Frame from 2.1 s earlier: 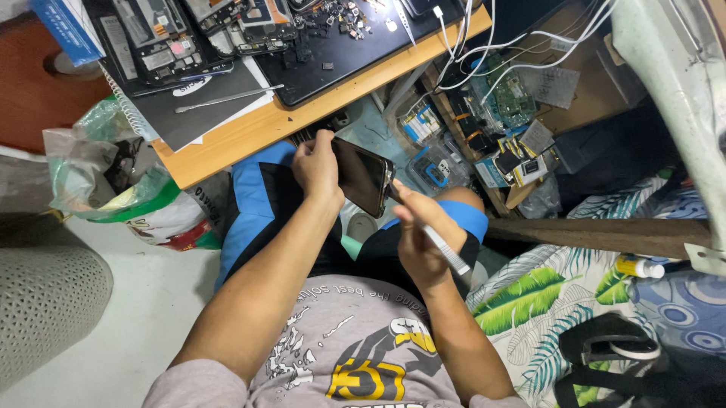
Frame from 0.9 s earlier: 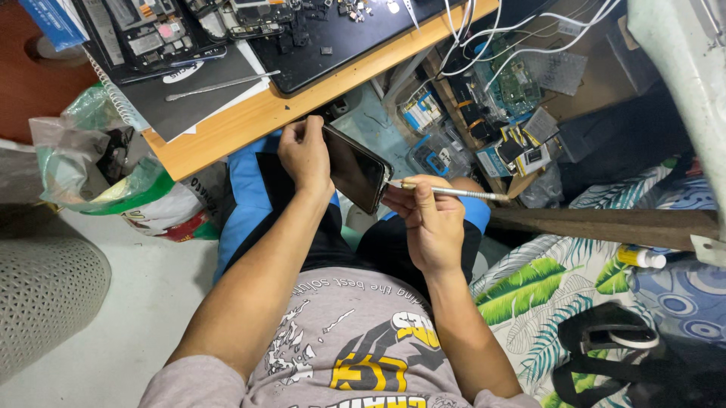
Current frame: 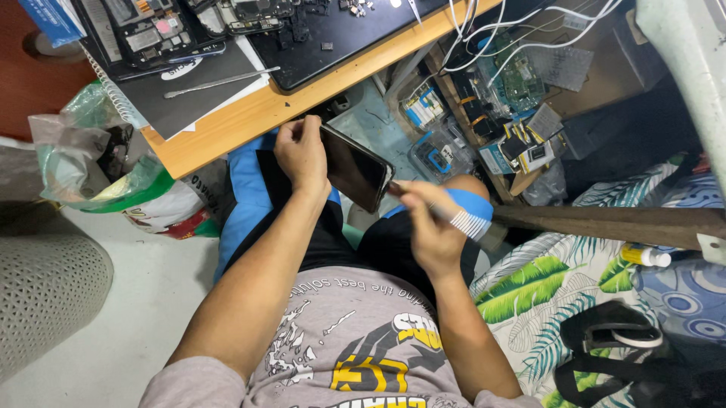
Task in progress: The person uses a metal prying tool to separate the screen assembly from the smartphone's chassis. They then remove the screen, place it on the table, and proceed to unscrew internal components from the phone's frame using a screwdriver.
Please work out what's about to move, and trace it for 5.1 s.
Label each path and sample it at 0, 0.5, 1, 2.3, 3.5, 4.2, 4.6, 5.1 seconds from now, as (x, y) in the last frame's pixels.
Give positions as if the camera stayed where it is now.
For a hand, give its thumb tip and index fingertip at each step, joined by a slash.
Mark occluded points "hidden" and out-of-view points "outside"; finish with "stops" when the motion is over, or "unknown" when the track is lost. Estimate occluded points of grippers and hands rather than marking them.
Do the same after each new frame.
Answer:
metal prying tool: (451, 215) (454, 198) (467, 219) (445, 236) (434, 242) (446, 230) (463, 227) (438, 232)
phone screen with orange flex cable: (355, 168) (357, 171) (353, 173) (362, 179) stops
bare silver phone chassis: (360, 169) (362, 172) (358, 175) (366, 179) stops
left hand: (313, 116)/(314, 122) (316, 118)/(316, 122) (319, 128)/(323, 136) (327, 126)/(329, 134) (321, 132)/(319, 139) (326, 135)/(326, 142) (327, 134)/(328, 141) (322, 131)/(326, 136)
right hand: (407, 194)/(403, 186) (423, 191)/(411, 185) (428, 192)/(426, 180) (403, 205)/(402, 200) (400, 209)/(404, 204) (407, 209)/(411, 200) (424, 208)/(424, 200) (393, 219)/(396, 214)

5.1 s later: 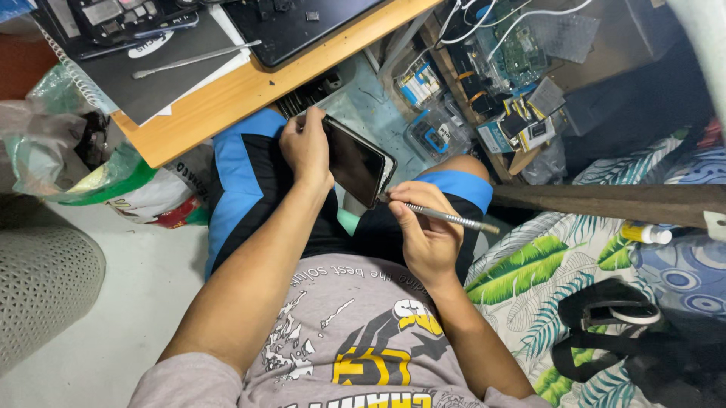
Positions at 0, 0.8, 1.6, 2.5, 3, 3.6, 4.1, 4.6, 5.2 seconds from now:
metal prying tool: (440, 215) (465, 182) (452, 178) (484, 167) (467, 182) (467, 185) (452, 190) (484, 179) (496, 175)
phone screen with orange flex cable: (357, 161) (359, 169) (363, 139) (349, 115) (369, 115) (350, 112) (362, 121) (342, 112) (344, 115)
bare silver phone chassis: (362, 161) (373, 164) (402, 130) (437, 118) (432, 115) (444, 116) (426, 125) (444, 121) (452, 126)
left hand: (317, 110)/(322, 116) (341, 103)/(352, 104) (339, 91)/(371, 90) (352, 148)/(360, 125) (386, 184)/(362, 128) (363, 162)/(351, 137) (370, 150)/(351, 151) (367, 162)/(345, 130) (359, 163)/(343, 126)
right hand: (393, 202)/(395, 197) (431, 182)/(428, 174) (418, 165)/(421, 156) (446, 154)/(448, 148) (438, 157)/(446, 148) (438, 158)/(444, 155) (425, 162)/(430, 161) (446, 157)/(447, 156) (457, 158)/(458, 156)

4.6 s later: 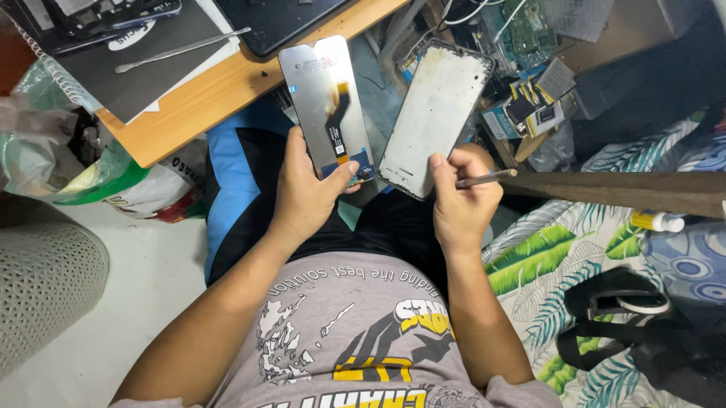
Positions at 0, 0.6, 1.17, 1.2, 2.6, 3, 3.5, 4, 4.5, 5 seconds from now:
metal prying tool: (476, 180) (489, 176) (496, 166) (497, 171) (400, 229) (390, 234) (394, 236) (413, 244) (283, 209) (167, 177)
phone screen with orange flex cable: (327, 111) (329, 115) (297, 106) (293, 109) (335, 109) (337, 113) (322, 105) (322, 105) (345, 150) (366, 152)
bare silver phone chassis: (434, 119) (444, 124) (451, 110) (449, 116) (368, 149) (366, 153) (355, 147) (351, 148) (234, 185) (80, 185)
left hand: (353, 164)/(331, 130) (346, 165)/(329, 126) (317, 154)/(300, 119) (313, 153)/(296, 112) (336, 194)/(329, 165) (333, 182)/(336, 169) (316, 168)/(324, 160) (329, 187)/(326, 161) (351, 192)/(350, 168) (367, 188)/(372, 168)
right hand: (437, 157)/(439, 155) (449, 158)/(450, 156) (454, 155)/(455, 152) (453, 155)/(454, 152) (400, 176)/(398, 164) (390, 180)/(388, 172) (395, 186)/(389, 178) (421, 183)/(414, 178) (328, 201)/(321, 191) (133, 213)/(135, 202)

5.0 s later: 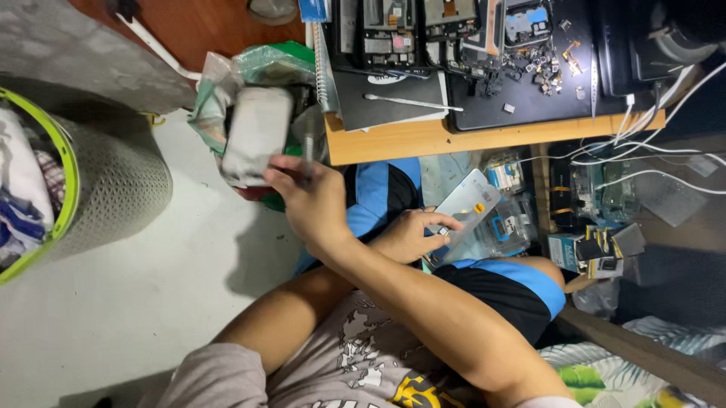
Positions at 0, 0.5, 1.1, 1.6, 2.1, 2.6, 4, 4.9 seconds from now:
metal prying tool: (309, 159) (248, 172) (474, 244) (468, 200) (452, 191) (438, 183) (441, 230) (454, 226)
phone screen with orange flex cable: (459, 213) (458, 213) (444, 202) (433, 176) hidden hidden hidden hidden
bare silver phone chassis: (256, 136) (282, 108) hidden hidden hidden hidden hidden hidden
black phone frame with internal components: (389, 20) (389, 20) (389, 20) (389, 20) (389, 20) (389, 20) (359, 8) (414, 17)
left hand: (446, 242)/(457, 228) (444, 242)/(455, 228) (439, 216)/(425, 171) (429, 230)/(415, 181) (396, 208)/(399, 191) (397, 208)/(395, 203) (386, 24)/outside (407, 73)/outside
right hand: (270, 174)/(272, 166) (249, 188)/(247, 171) (459, 229)/(451, 241) (445, 201)/(444, 203) (419, 158)/(413, 159) (431, 176)/(420, 183) (429, 235)/(426, 243) (440, 231)/(430, 237)

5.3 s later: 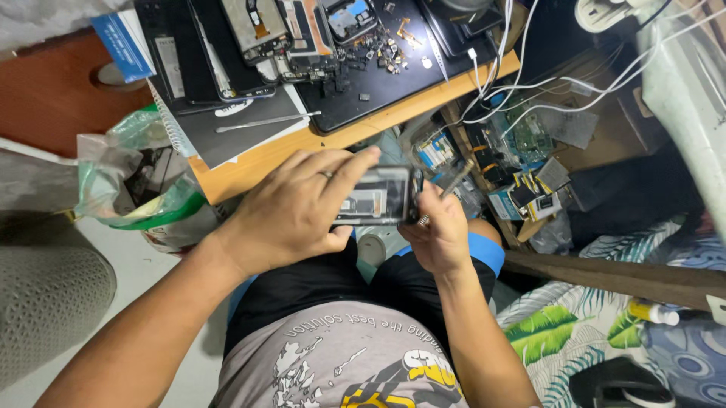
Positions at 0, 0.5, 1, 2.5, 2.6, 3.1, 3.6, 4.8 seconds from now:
metal prying tool: (450, 187) (449, 208) (468, 219) (459, 252) (456, 254) (459, 256) (451, 266) (430, 291)
black phone frame with internal components: (361, 196) (372, 175) (363, 208) (364, 263) (366, 263) (368, 269) stops
left hand: (344, 229)/(372, 148) (360, 210)/(348, 165) (361, 212)/(359, 184) (356, 222)/(370, 215) (357, 222)/(372, 217) (365, 228)/(377, 226) (366, 230)/(377, 222) (359, 233)/(374, 225)
right hand: (425, 192)/(404, 192) (424, 201)/(417, 209) (447, 219)/(429, 212) (415, 235)/(426, 228) (416, 235)/(424, 227) (416, 235)/(429, 230) (411, 237)/(423, 235) (398, 244)/(415, 244)

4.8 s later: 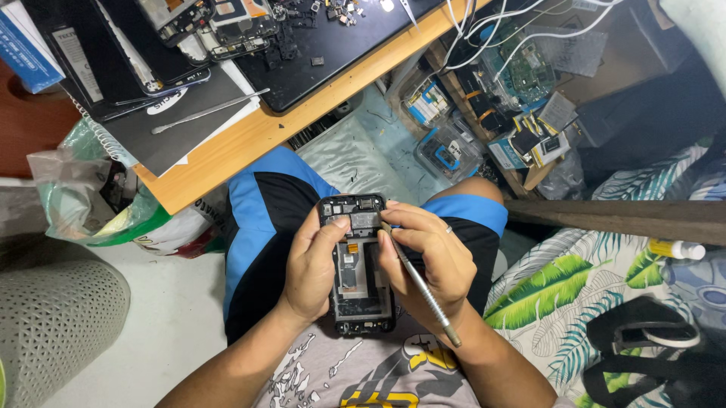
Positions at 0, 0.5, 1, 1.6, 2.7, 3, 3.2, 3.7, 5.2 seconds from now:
metal prying tool: (420, 283) (419, 285) (425, 284) (435, 269) (439, 267) (435, 271) (434, 270) (440, 251) (442, 264)
left hand: (342, 220)/(358, 209) (348, 222)/(358, 208) (350, 228)/(357, 211) (342, 226)/(354, 217) (346, 221)/(343, 198) (346, 220)/(341, 199) (346, 220)/(341, 199) (356, 224)/(342, 200) (360, 229)/(355, 212)
right hand: (380, 232)/(397, 232) (384, 232)/(399, 232) (387, 234)/(401, 234) (391, 234)/(402, 230) (392, 236)/(402, 232) (388, 236)/(398, 232) (388, 236)/(399, 231) (391, 231)/(400, 226) (395, 238)/(404, 232)

